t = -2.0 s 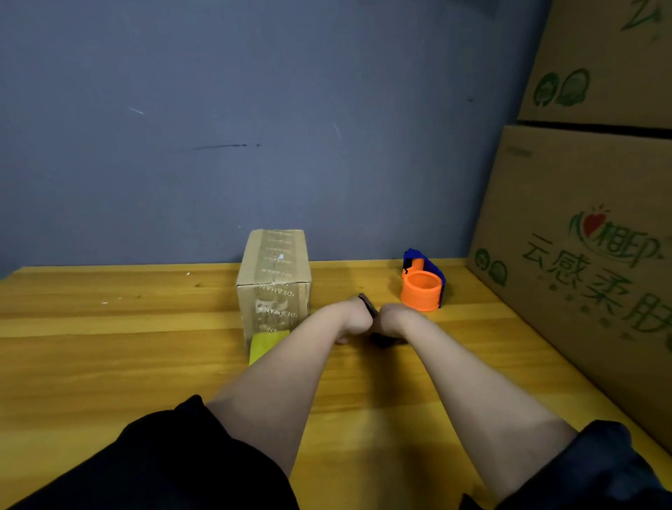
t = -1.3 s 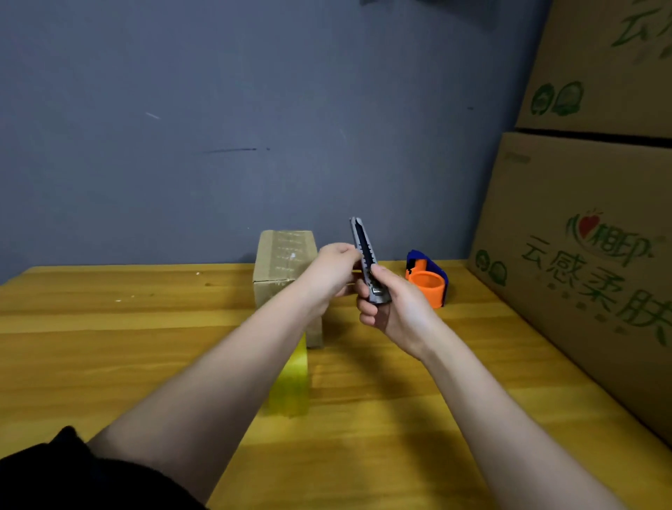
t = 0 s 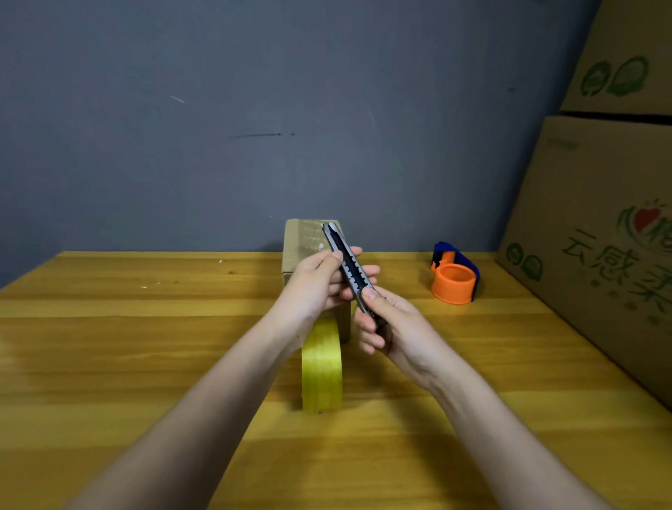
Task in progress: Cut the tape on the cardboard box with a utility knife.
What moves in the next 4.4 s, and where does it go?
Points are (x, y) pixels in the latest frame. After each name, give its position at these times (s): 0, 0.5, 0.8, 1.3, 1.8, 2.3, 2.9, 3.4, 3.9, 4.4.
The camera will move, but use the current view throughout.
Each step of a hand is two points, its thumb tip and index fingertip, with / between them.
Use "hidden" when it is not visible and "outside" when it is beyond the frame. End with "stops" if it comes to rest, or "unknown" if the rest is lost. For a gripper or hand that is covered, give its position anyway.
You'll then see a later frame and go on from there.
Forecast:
black and silver utility knife: (354, 274) (362, 277) (368, 280) (370, 274) (372, 280) (360, 287) (365, 303) (350, 310) (337, 311) (336, 303)
small taped cardboard box: (308, 258) (308, 258) (308, 258) (308, 258) (308, 258) (308, 258) (308, 258) (308, 258) (308, 258) (314, 276)
left hand: (337, 249)/(361, 249) (351, 255)/(376, 257) (357, 257)/(383, 262) (363, 259)/(382, 263) (300, 254)/(312, 260) (314, 311)/(311, 275) (311, 319)/(307, 283) (319, 319)/(309, 282) stops
right hand: (359, 288)/(345, 296) (366, 282)/(354, 312) (364, 285)/(349, 300) (374, 280)/(364, 299) (374, 283)/(361, 280) (363, 291)/(351, 288) (377, 311)/(372, 309) (363, 311)/(367, 308) (379, 325)/(376, 317) (377, 315)/(371, 305)

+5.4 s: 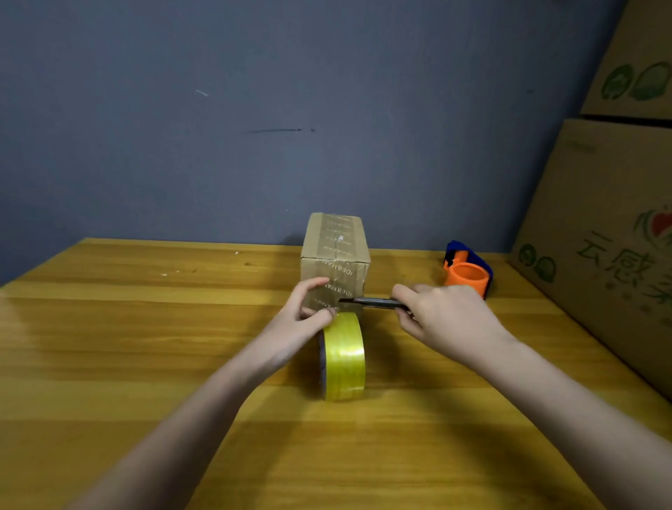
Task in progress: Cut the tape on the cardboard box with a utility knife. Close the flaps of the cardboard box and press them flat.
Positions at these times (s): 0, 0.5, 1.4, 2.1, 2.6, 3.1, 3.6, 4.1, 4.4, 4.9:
black and silver utility knife: (388, 303) (389, 303) (415, 302) (454, 349) (463, 359) (464, 365) (474, 406) (474, 406) (474, 406) hidden
yellowish roll of packing tape: (342, 355) (342, 361) (378, 367) (393, 365) (403, 366) stops
small taped cardboard box: (335, 265) (341, 269) (341, 269) (341, 269) (341, 269) (341, 269) (341, 269) (339, 270) (337, 281) (337, 282)
left hand: (336, 305)/(334, 273) (336, 316)/(328, 305) (396, 387)/(376, 307) (424, 386)/(419, 311) (427, 393)/(437, 320) (427, 396)/(437, 324) (364, 265)/(361, 258) (327, 266)/(342, 242) (333, 275)/(338, 252) (337, 286)/(336, 261)
right hand: (394, 302)/(396, 297) (360, 323)/(367, 322) (397, 302)/(392, 313) (455, 341)/(443, 354) (451, 361)/(462, 341) (448, 354)/(470, 341) (402, 281)/(406, 259) (359, 264)/(348, 242) (355, 270)/(347, 252) (341, 284)/(343, 252)

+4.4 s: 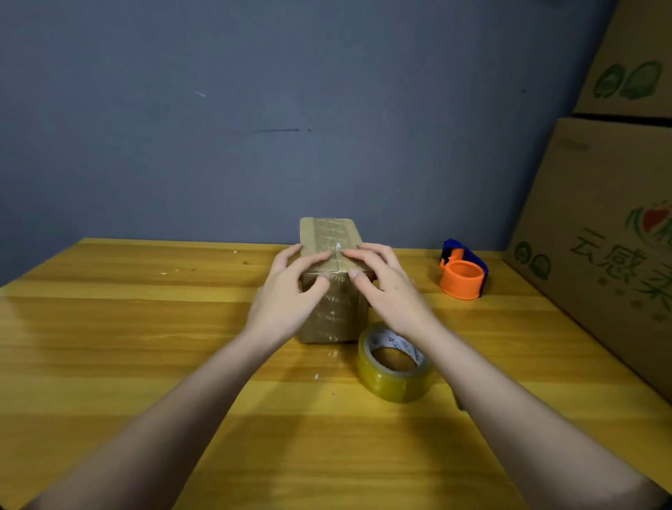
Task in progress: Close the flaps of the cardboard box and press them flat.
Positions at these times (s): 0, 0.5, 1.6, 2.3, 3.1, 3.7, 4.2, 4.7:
left hand: (328, 272)/(333, 249) (333, 283)/(332, 258) (327, 311)/(330, 257) (323, 286)/(329, 258) (335, 292)/(328, 257) (337, 308)/(327, 257) (335, 292)/(328, 259) (327, 310)/(329, 255)
right hand: (350, 267)/(342, 249) (336, 281)/(339, 249) (329, 311)/(342, 251) (336, 281)/(341, 252) (330, 278)/(341, 253) (333, 306)/(341, 254) (340, 284)/(341, 252) (336, 313)/(342, 253)

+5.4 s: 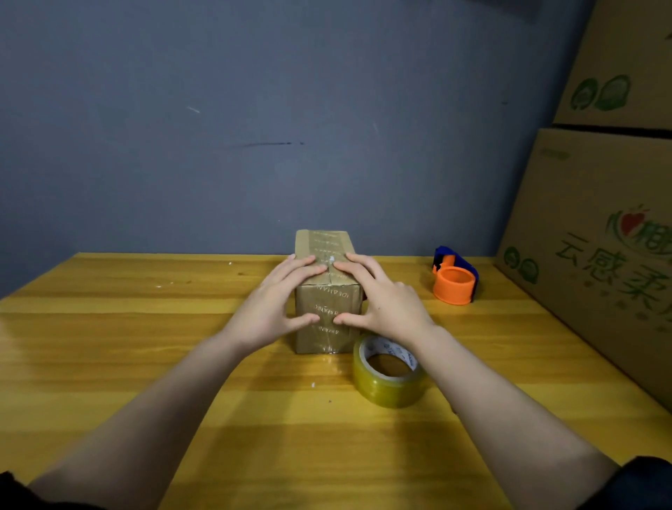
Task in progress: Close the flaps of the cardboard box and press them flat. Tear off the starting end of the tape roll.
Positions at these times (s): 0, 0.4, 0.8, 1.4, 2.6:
yellowish roll of packing tape: (388, 370) (388, 370) (388, 370) (388, 370) (411, 325)
small taped cardboard box: (326, 288) (326, 291) (330, 294) (344, 290) (344, 290)
left hand: (320, 317)/(324, 263) (330, 322)/(324, 262) (331, 323)/(322, 262) (390, 323)/(385, 312) (408, 318)/(426, 310)
right hand: (332, 318)/(336, 260) (337, 330)/(337, 260) (339, 326)/(336, 259) (404, 297)/(396, 296) (410, 293)/(403, 277)

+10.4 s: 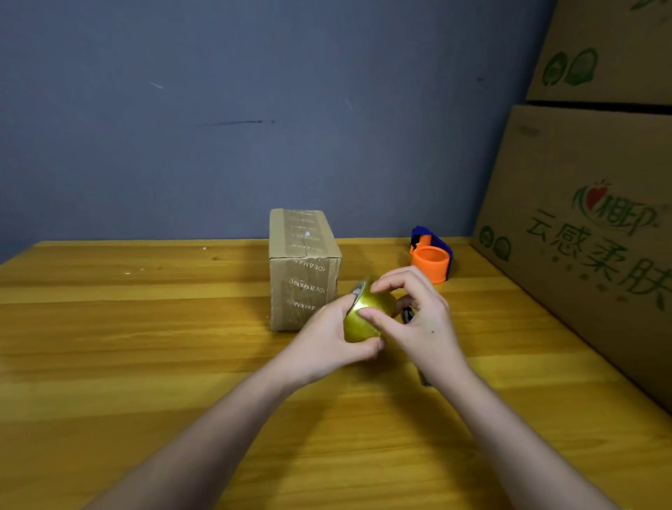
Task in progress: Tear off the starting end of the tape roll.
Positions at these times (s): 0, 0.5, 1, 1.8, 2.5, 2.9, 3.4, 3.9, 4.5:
yellowish roll of packing tape: (368, 315) (362, 321) (363, 328) (362, 335) (363, 335) (360, 334) stops
right hand: (363, 304)/(371, 295) (362, 303)/(367, 298) (367, 304)/(371, 306) (392, 309)/(389, 307) (383, 296)/(385, 282) (375, 303)/(369, 291) (382, 300)/(387, 305) (375, 303)/(381, 302) (387, 278)/(389, 285)

